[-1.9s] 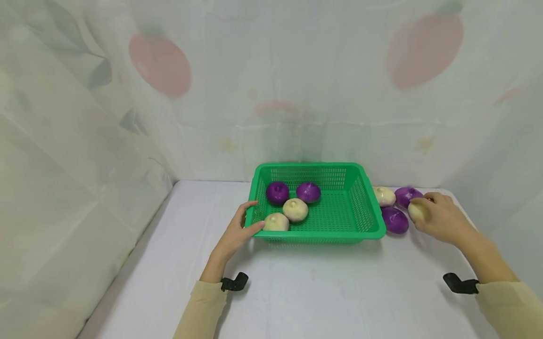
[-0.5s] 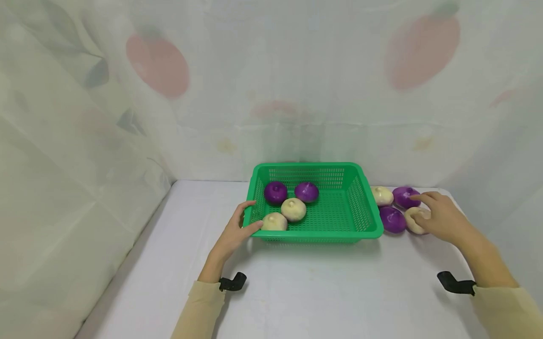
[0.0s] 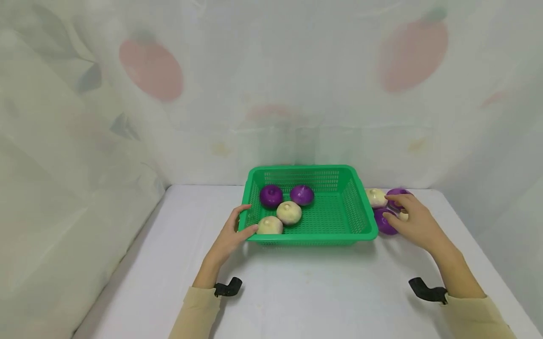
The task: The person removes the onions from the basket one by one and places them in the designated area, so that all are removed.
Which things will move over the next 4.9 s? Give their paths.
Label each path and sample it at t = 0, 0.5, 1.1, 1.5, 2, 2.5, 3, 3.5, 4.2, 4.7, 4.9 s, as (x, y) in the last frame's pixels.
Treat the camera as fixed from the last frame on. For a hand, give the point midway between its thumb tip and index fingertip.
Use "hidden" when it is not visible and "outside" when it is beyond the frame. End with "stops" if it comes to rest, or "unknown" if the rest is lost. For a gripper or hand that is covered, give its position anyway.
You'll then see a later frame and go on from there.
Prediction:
left hand: (248, 216) (247, 216) (247, 216) (247, 216) (247, 215) (248, 213) (266, 191) (278, 186) (276, 194) stops
right hand: (383, 207) (362, 214) (356, 219) stops

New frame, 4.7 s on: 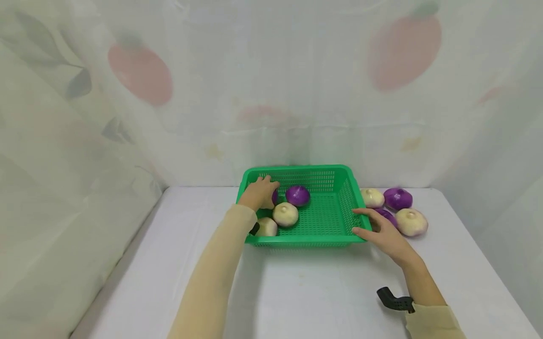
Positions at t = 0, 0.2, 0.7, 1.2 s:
dark purple onion: (268, 196) (268, 193) (265, 184) (246, 178)
left hand: (270, 196) (269, 196) (268, 189) (248, 181)

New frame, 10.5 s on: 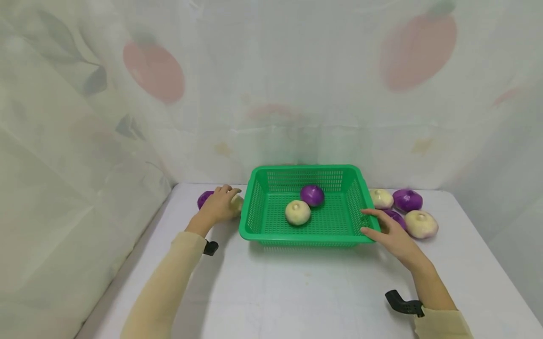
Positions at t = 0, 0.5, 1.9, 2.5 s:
left hand: (234, 202) (231, 185) (295, 192) (298, 197)

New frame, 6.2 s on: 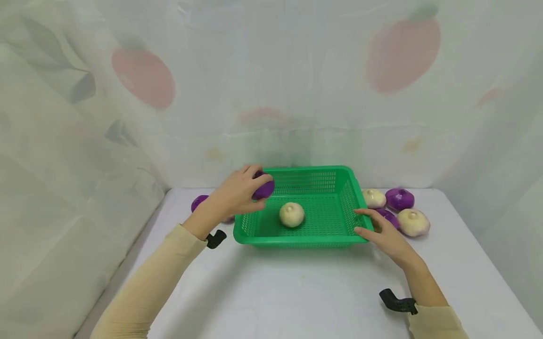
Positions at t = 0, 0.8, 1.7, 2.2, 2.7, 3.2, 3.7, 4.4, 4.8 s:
purple onion: (262, 186) (219, 203) (222, 232) stops
left hand: (261, 191) (218, 206) (223, 234) (222, 223) (235, 206) (273, 209) (290, 211) (296, 216) (296, 217)

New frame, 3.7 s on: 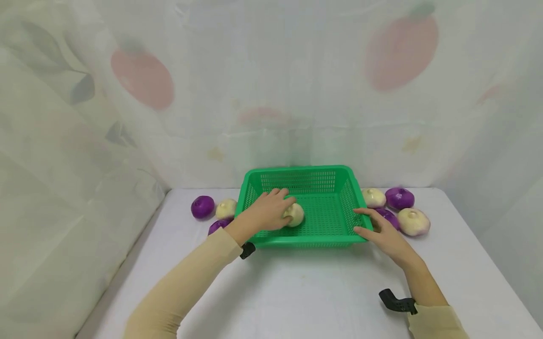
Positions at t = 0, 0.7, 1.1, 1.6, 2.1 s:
white onion: (292, 215) (292, 214) (292, 215) (294, 210) (280, 205)

